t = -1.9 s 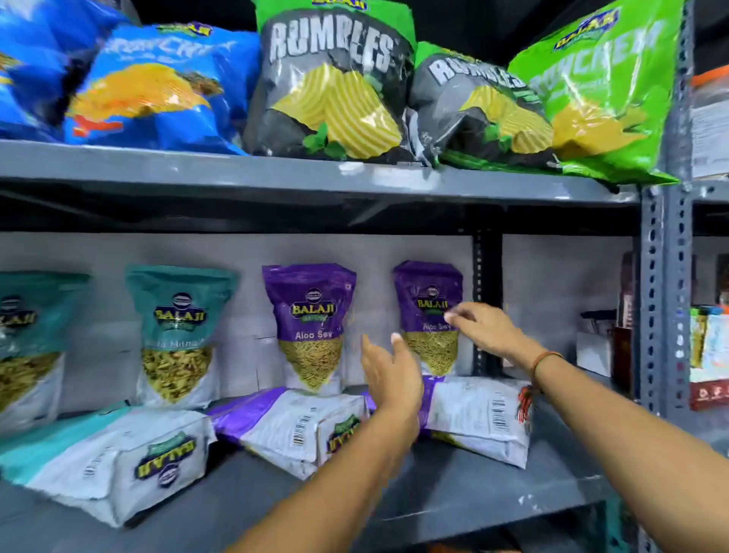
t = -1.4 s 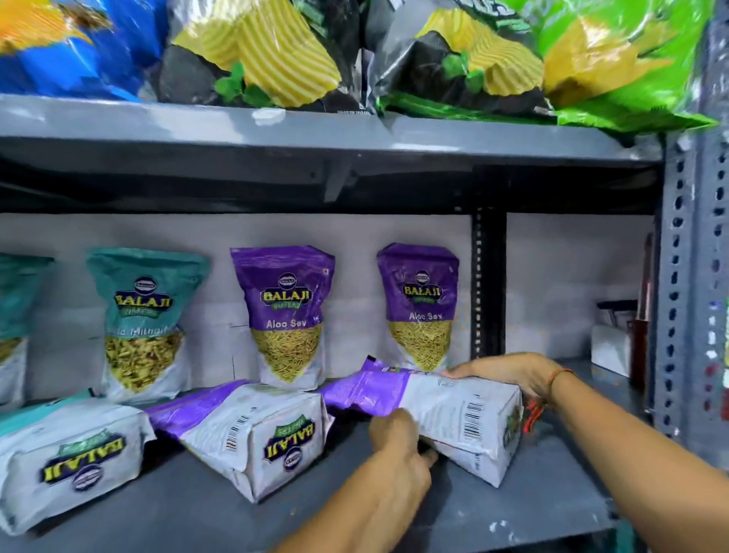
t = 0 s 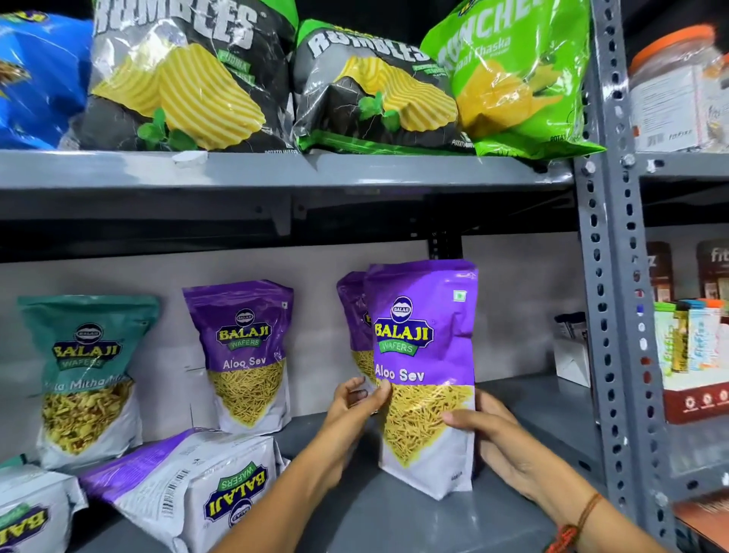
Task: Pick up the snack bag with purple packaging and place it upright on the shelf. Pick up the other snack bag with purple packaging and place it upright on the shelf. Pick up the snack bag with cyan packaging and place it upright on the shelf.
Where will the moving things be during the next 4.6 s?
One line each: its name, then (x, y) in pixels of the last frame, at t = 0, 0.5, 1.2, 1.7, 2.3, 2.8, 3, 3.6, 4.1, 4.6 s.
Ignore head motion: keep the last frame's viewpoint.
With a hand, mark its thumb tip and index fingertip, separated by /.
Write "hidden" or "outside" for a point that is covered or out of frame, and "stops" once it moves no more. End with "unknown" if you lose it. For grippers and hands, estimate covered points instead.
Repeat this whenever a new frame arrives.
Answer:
purple Aloo Sev snack bag: (424, 376) (410, 371) (430, 368) stops
purple Aloo Sev snack bag: (188, 485) (188, 485) (193, 486) (195, 414) (223, 397) (237, 406) (240, 402) (242, 395) (233, 392) (233, 392)
left hand: (388, 392)/(379, 385) (411, 423)/(386, 398) (166, 503)/(165, 496) (167, 431)/(188, 408) (156, 436)/(191, 422) (172, 443)/(196, 454) (197, 436)/(197, 440) (229, 477)/(216, 435) (41, 406)/outside outside
right hand: (441, 426)/(429, 391) (449, 405)/(451, 382) (235, 424)/(235, 451) (231, 404)/(237, 407) (247, 459)/(268, 418) (157, 488)/(255, 414) (239, 460)/(265, 424) (253, 455)/(258, 425) (142, 423)/(181, 352) (26, 463)/(36, 482)

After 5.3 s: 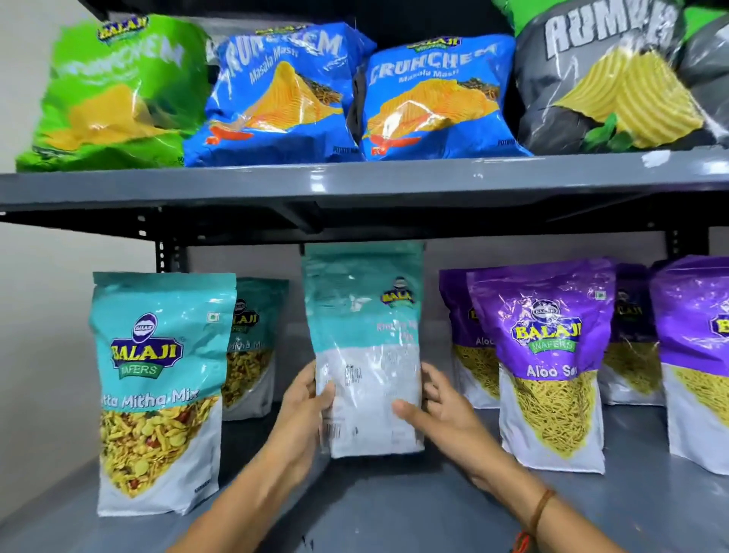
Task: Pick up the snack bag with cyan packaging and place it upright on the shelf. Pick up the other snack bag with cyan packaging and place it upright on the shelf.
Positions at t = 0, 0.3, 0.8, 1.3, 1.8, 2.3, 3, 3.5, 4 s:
cyan Khatta Mitha snack bag: (367, 349) (363, 382) (373, 394) (376, 379) stops
cyan Khatta Mitha snack bag: (161, 393) (161, 393) (161, 393) (161, 393) (161, 393) (161, 393) (188, 386) (172, 391) (172, 391)
left hand: (338, 388)/(347, 362) (326, 428)/(336, 397) (329, 418)/(350, 441) (373, 454)/(349, 407) (373, 458)/(344, 415) (204, 410)/(135, 363) (122, 505)/(130, 443) (292, 449)/(257, 363) (357, 498)/(349, 441)
right hand: (394, 409)/(402, 369) (384, 452)/(396, 400) (342, 463)/(379, 400) (418, 432)/(401, 412) (389, 447)/(394, 412) (289, 413)/(324, 341) (153, 497)/(199, 450) (343, 368)/(399, 329) (378, 484)/(393, 420)

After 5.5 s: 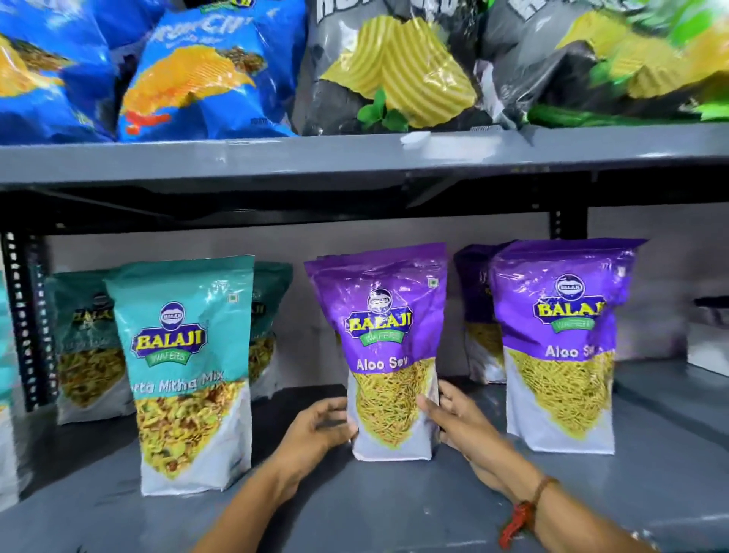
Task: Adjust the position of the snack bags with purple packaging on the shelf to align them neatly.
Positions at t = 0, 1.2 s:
left hand: (359, 435)/(358, 411) (584, 453)/(527, 381)
right hand: (417, 403)/(408, 390) (605, 435)/(605, 374)

